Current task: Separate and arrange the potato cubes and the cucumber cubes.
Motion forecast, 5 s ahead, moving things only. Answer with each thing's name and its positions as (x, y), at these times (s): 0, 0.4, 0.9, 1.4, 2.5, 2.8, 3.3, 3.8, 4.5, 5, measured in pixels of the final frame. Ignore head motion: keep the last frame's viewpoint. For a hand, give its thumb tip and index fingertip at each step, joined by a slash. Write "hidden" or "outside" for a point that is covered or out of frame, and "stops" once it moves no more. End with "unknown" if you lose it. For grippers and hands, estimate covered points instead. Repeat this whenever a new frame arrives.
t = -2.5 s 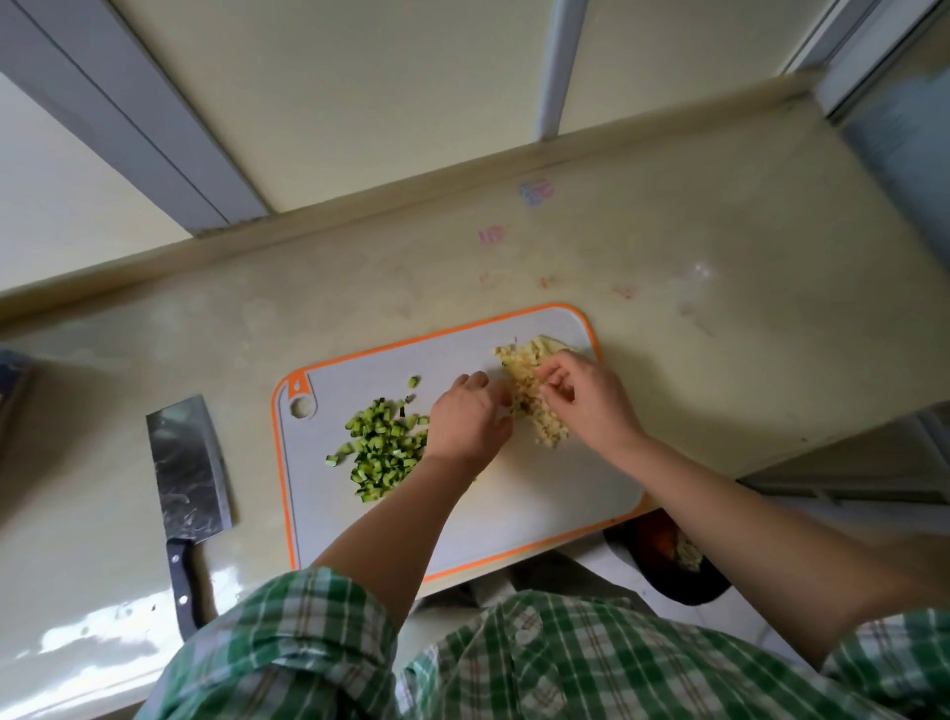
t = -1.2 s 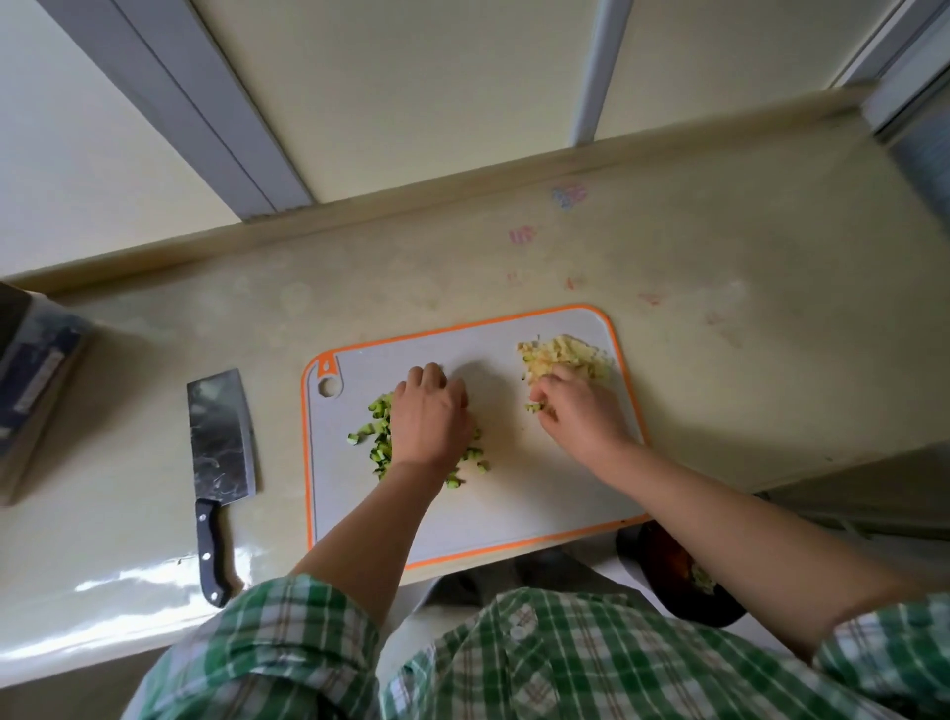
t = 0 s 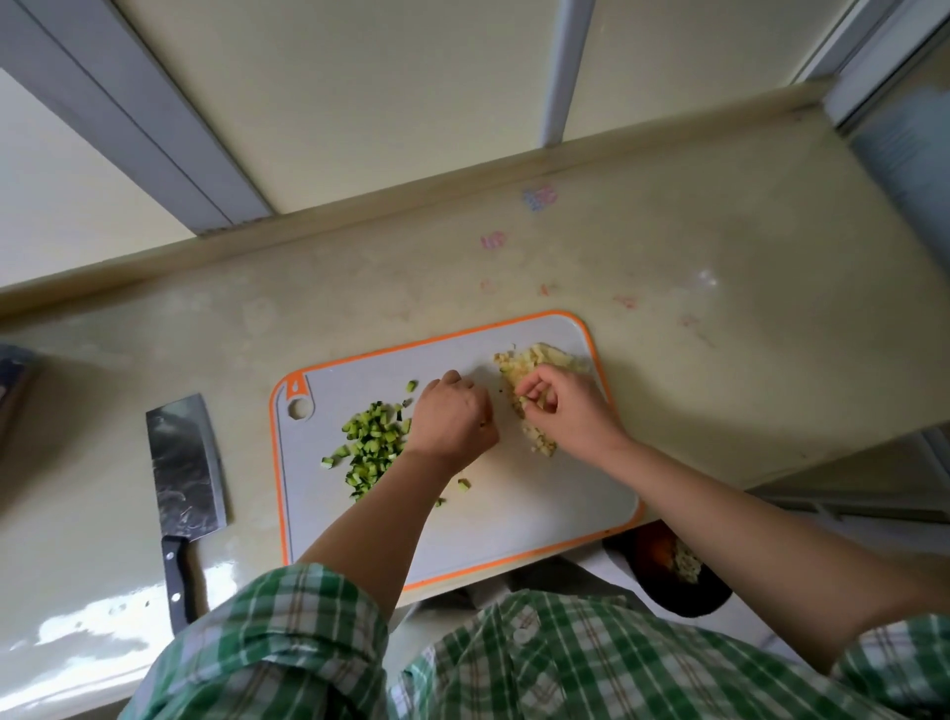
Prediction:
pile of green cucumber cubes: (380, 445) (380, 445) (380, 445) (380, 445) (380, 445) (380, 445) (380, 445) (380, 445) (349, 471) (342, 470)
left hand: (488, 417)/(486, 408) (414, 429)/(419, 412) (389, 428)/(392, 430) (386, 415)/(391, 411) (490, 389)/(487, 380) (495, 380)/(487, 379) (449, 395)/(445, 389) (398, 414)/(390, 406) (348, 446)/(348, 408) (333, 432)/(340, 399)
right hand: (526, 407)/(520, 396) (445, 452)/(442, 447) (451, 420)/(443, 415) (445, 410)/(448, 408) (531, 372)/(523, 357) (535, 375)/(525, 363) (500, 362)/(499, 360) (445, 410)/(437, 401) (403, 436)/(417, 384) (377, 415)/(381, 373)

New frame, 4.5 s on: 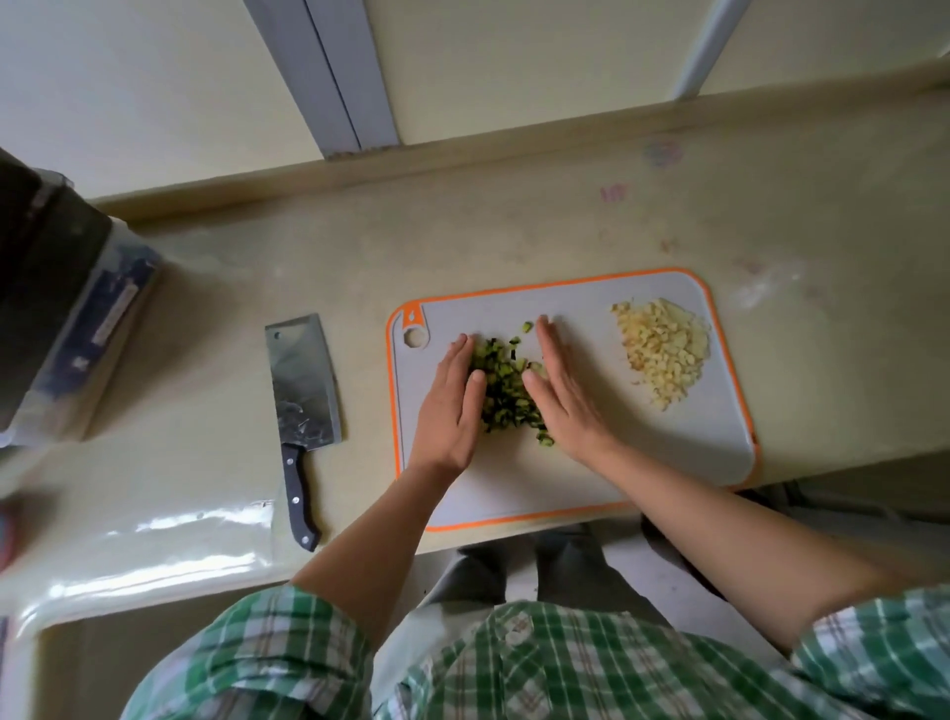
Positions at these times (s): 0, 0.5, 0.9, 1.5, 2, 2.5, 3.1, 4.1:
pile of green cucumber cubes: (505, 386) (485, 390) (494, 390) (480, 396) (487, 395) (510, 391) stops
left hand: (477, 372)/(471, 338) (459, 359)/(461, 330) (451, 371)/(456, 340) (458, 390)/(459, 353) (471, 354)/(473, 329) (515, 331)/(525, 325) (595, 348)/(595, 331) (605, 358)/(604, 352)
right hand: (526, 371)/(541, 322) (498, 350)/(500, 310) (544, 378)/(565, 336) (503, 397)/(534, 356) (497, 394)/(514, 349) (621, 321)/(602, 304) (649, 359)/(631, 338) (693, 315)/(679, 292)

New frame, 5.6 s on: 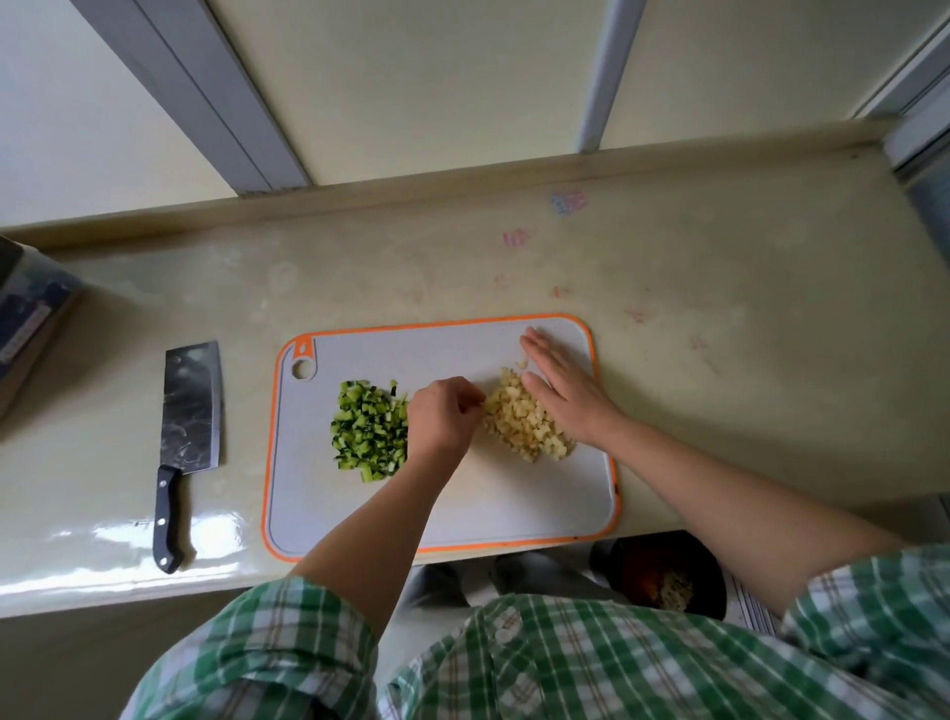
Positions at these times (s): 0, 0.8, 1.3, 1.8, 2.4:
left hand: (473, 407)/(483, 398) (459, 405)/(466, 410) (429, 418)/(437, 410) (398, 437)/(393, 440) (342, 416)/(348, 411)
right hand: (525, 374)/(523, 339) (558, 387)/(555, 350) (535, 420)/(562, 368) (451, 430)/(440, 392) (387, 421)/(387, 388)

